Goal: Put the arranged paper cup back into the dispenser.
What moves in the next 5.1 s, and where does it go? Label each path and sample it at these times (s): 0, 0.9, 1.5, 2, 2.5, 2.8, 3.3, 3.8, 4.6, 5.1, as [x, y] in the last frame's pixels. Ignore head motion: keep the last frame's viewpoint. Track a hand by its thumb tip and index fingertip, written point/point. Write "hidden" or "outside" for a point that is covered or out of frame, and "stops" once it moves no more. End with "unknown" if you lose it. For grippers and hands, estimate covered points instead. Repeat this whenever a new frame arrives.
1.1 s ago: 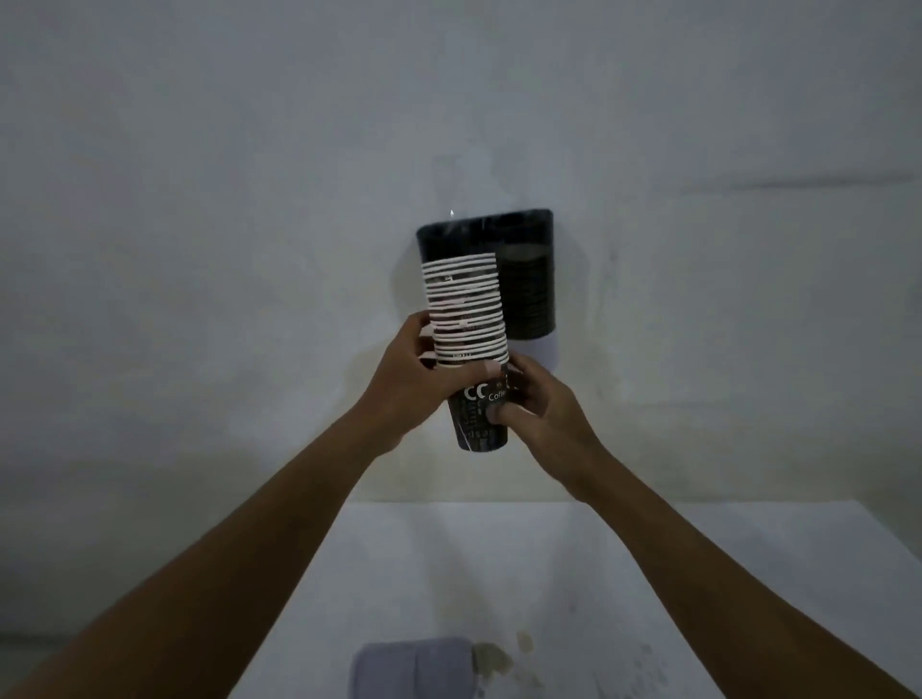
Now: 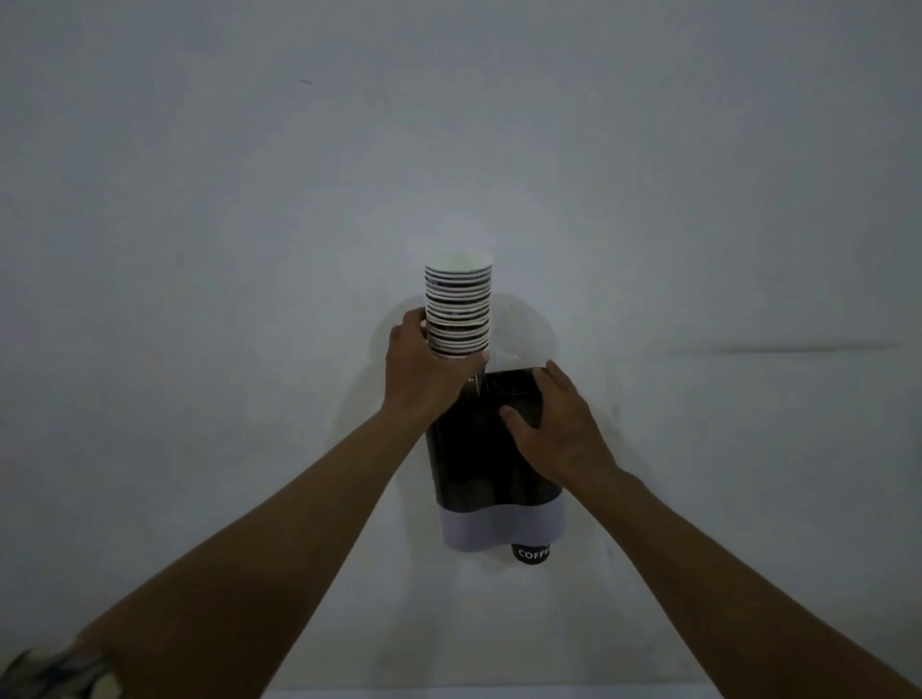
stack of black paper coffee cups: [458, 331] [467, 494] stops
left hand: [491, 354]/[437, 315] [468, 426]/[418, 407] [480, 589]/[454, 537] [490, 576]/[471, 549] [501, 557]/[457, 543] [496, 569]/[467, 541] [500, 562]/[460, 534] [486, 593]/[439, 550] outside outside
right hand: [502, 406]/[529, 373] [507, 413]/[536, 362] [528, 546]/[567, 494] [515, 557]/[531, 525] [516, 554]/[532, 523] [516, 554]/[532, 523] [514, 554]/[529, 527] [514, 586]/[543, 537] outside outside

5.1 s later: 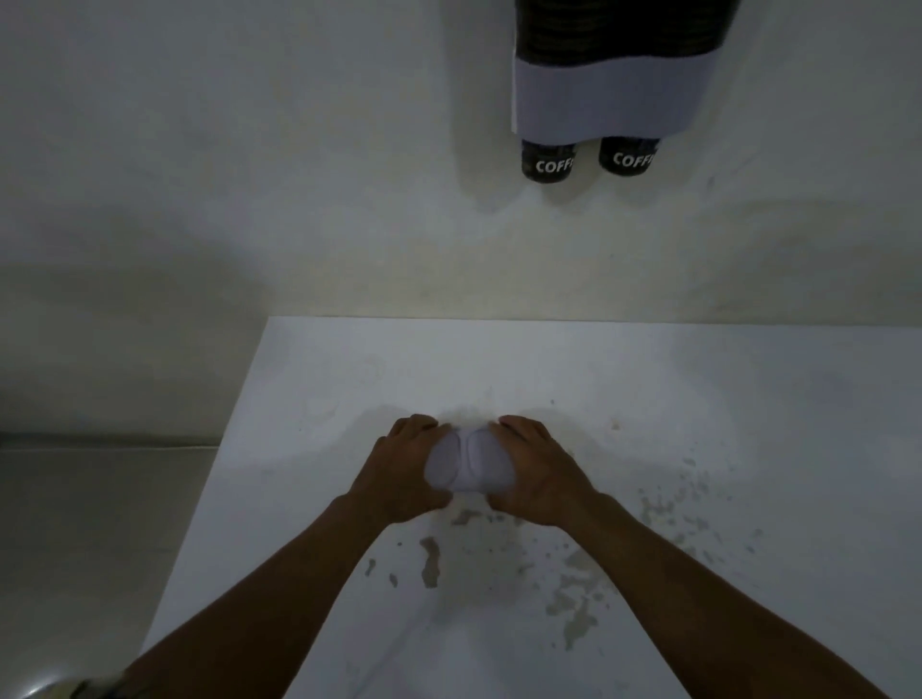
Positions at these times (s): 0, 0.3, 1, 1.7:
lavender plastic dispenser lid: [470, 460] [542, 318] hidden hidden
left hand: [447, 501]/[443, 433] [484, 374]/[475, 297] outside outside
right hand: [487, 498]/[497, 418] [532, 375]/[542, 287] outside outside

